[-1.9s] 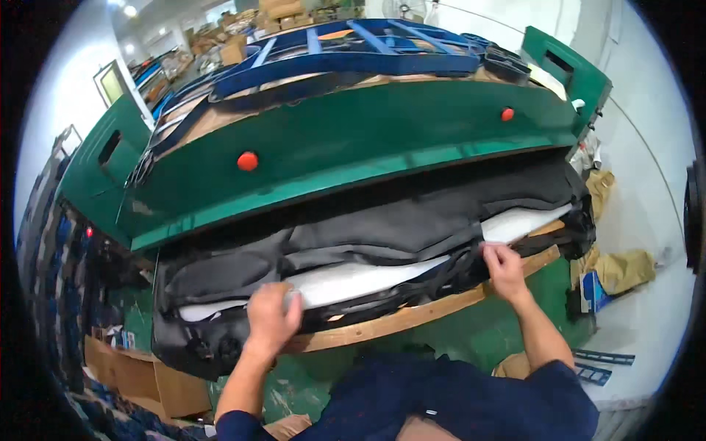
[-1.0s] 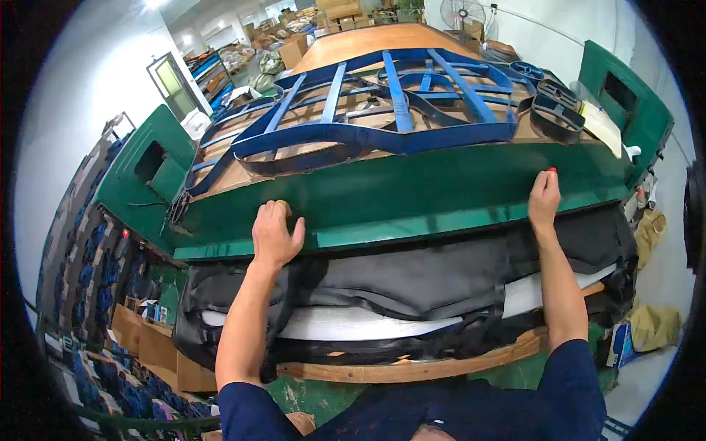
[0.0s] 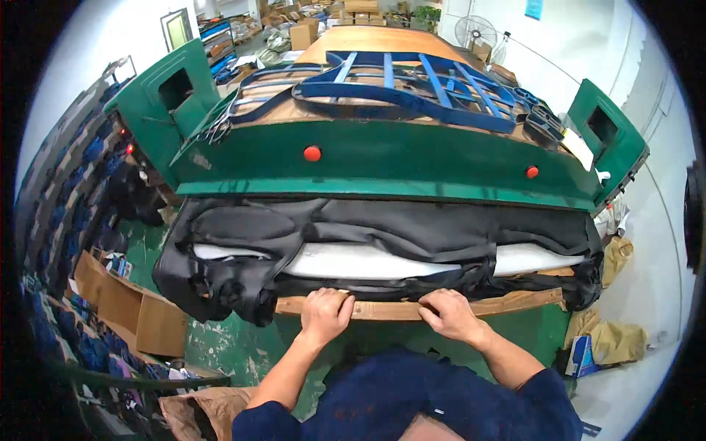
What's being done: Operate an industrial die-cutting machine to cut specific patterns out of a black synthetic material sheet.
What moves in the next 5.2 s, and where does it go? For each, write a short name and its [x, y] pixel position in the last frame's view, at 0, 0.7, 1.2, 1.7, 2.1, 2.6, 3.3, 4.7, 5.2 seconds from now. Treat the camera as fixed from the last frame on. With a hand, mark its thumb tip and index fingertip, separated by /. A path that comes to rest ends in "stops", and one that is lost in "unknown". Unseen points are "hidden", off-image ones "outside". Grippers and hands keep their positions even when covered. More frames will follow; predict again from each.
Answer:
blue oval cutting die: hidden hidden [269, 201] [269, 201] [269, 201] [287, 204] [270, 183] [283, 62] [275, 60]
stack of black synthetic sheets: [386, 229] [372, 233] [366, 254] [342, 254] stops
wooden sliding tray with white cutting board: [408, 311] [399, 325] [404, 355] [410, 365] [420, 381] stops
left hand: [350, 298]/[345, 300] [354, 317]/[346, 316] [355, 358]/[349, 352] [259, 257]/[256, 238] [229, 213]/[227, 194] [233, 219]/[226, 196] [232, 222]/[223, 196] [231, 229]/[223, 204] [228, 228]/[222, 204]
right hand: [422, 310]/[424, 302] [421, 318]/[425, 314] [431, 346]/[434, 349] [443, 345]/[444, 350] [265, 238]/[276, 227] [249, 205]/[258, 201] [246, 163]/[252, 168] [256, 66]/[249, 61] [253, 58]/[264, 46]

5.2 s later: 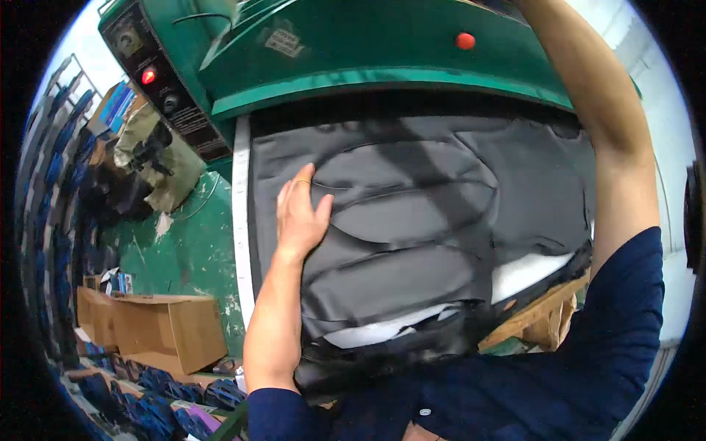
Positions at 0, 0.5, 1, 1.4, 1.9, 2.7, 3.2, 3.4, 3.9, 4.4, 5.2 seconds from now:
left hand: [327, 198]/[309, 167] [320, 189]/[305, 158] [308, 183]/[295, 152] [357, 212]/[334, 180] [496, 301]/[506, 283] [487, 301]/[488, 288] [466, 305]/[461, 298] [462, 306]/[458, 301] [469, 303]/[465, 299] [471, 311]/[467, 307] [487, 299]/[481, 296]
right hand: outside [586, 190]/[587, 173] [600, 281]/[602, 272] [596, 242]/[595, 232] [594, 237]/[593, 229] [590, 208]/[588, 202] [586, 192]/[584, 187] [586, 193]/[584, 188] [585, 193]/[584, 188] [605, 99]/[605, 88] [594, 79]/[596, 74]

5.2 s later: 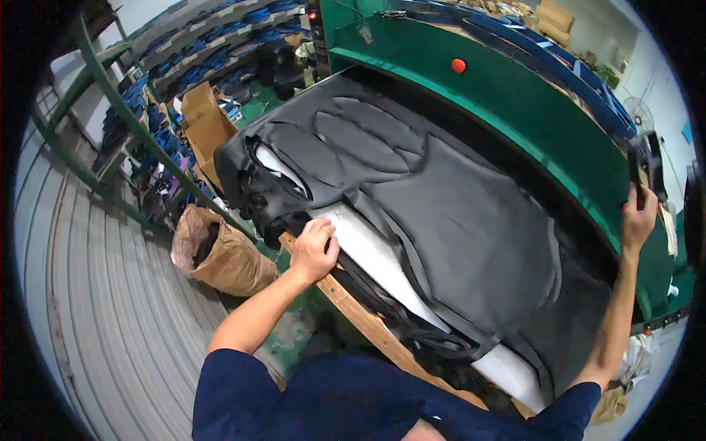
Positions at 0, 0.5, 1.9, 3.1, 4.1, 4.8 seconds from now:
small rounded cutting die with T-brace: [645, 165] [377, 100] [312, 110] [313, 110] [310, 101] [307, 111]
left hand: [333, 241]/[331, 230] [301, 186]/[304, 173] [288, 126]/[291, 116] [290, 125]/[293, 114] [286, 121]/[283, 98] [291, 127]/[286, 100]
right hand: [633, 185]/[639, 182] [367, 136]/[372, 126] [296, 128]/[297, 120] [299, 128]/[302, 123] [316, 95]/[308, 91] [313, 103]/[308, 100]

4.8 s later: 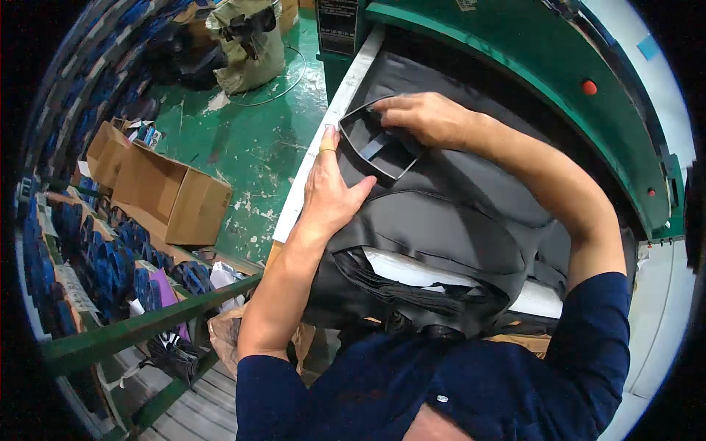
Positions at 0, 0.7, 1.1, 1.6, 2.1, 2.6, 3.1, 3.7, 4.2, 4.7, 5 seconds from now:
small rounded cutting die with T-brace: [382, 140] [386, 127] [383, 140] [388, 141] [387, 141] [384, 140] [385, 140] [385, 137] [403, 138] stops
wooden sliding tray with white cutting board: [529, 344] [529, 344] [529, 344] [529, 344] [529, 344] [529, 344] [529, 344] [529, 344] [529, 344] [548, 344] [542, 335]
left hand: [369, 179]/[329, 127] [358, 175]/[329, 130] [354, 175]/[340, 141] [349, 175]/[350, 142] [341, 173]/[342, 162] [339, 164]/[342, 155] [336, 160]/[343, 151] [340, 157]/[344, 146] [341, 180]/[342, 142] [496, 328]/[504, 317] [494, 320]/[496, 312]
right hand: [399, 128]/[385, 122] [388, 167]/[375, 111] [392, 179]/[371, 126] [492, 118]/[491, 98] [545, 219]/[546, 207] [529, 258]/[531, 246] [525, 282]/[528, 270] [516, 306]/[519, 296] [537, 314]/[540, 306] [570, 323]/[574, 318] [566, 321]/[571, 318]

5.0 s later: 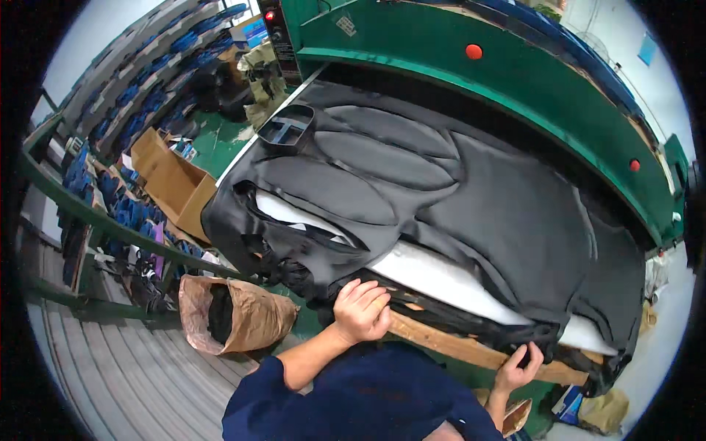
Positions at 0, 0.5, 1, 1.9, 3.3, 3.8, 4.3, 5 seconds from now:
stack of black synthetic sheets: [458, 204] [455, 205] [466, 203] [471, 184] [507, 181] [507, 181] [456, 168] [460, 172]
wooden sliding tray with white cutting board: [458, 346] [447, 343] [464, 314] [488, 270] [511, 271] [501, 261] [478, 248] [467, 274]
left hand: [385, 307]/[387, 296] [376, 306]/[381, 294] [392, 265]/[392, 260] [411, 222]/[407, 221] [459, 118]/[453, 108] [448, 215]/[444, 211] [454, 219]/[444, 221] [441, 241]/[432, 240]
right hand: [525, 349]/[532, 345] [518, 347]/[524, 344] [519, 314]/[524, 311] [533, 277]/[536, 273] [607, 215]/[603, 220] [519, 251]/[522, 249] [494, 248]/[495, 244] [485, 268]/[485, 265]

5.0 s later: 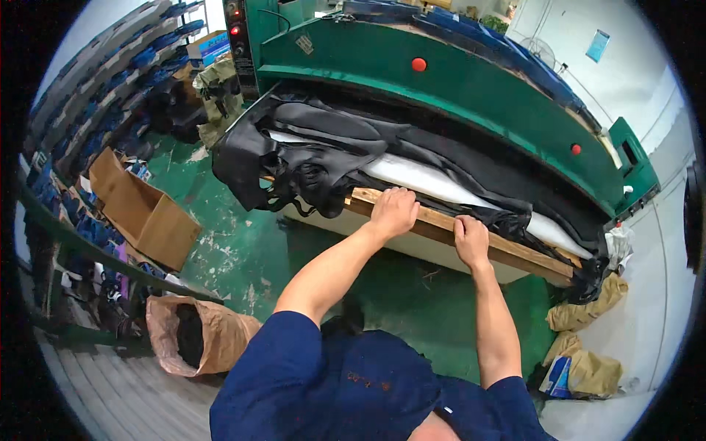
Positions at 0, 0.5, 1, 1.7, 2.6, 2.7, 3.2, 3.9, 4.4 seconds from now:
small rounded cutting die with T-brace: [283, 108] [283, 108] [278, 124] [283, 131] [275, 116] [278, 100] [317, 99] [546, 106] [577, 107]
stack of black synthetic sheets: [419, 154] [417, 176] [440, 188] stops
wooden sliding tray with white cutting board: [447, 224] [449, 265] [450, 293] [492, 288] stops
left hand: [417, 204]/[409, 205] [409, 244]/[406, 233] [271, 142]/[268, 131] [265, 147]/[272, 139] [256, 139]/[258, 127] [253, 124]/[255, 113] [287, 125]/[288, 116] [374, 143]/[386, 120] [610, 219]/[614, 211]
right hand: [459, 223]/[457, 222] [465, 265]/[464, 259] [485, 247]/[483, 244] [291, 128]/[289, 122] [280, 107]/[273, 97] [282, 93]/[277, 83] [317, 132]/[322, 110] [547, 133]/[555, 132] [580, 114]/[585, 113]

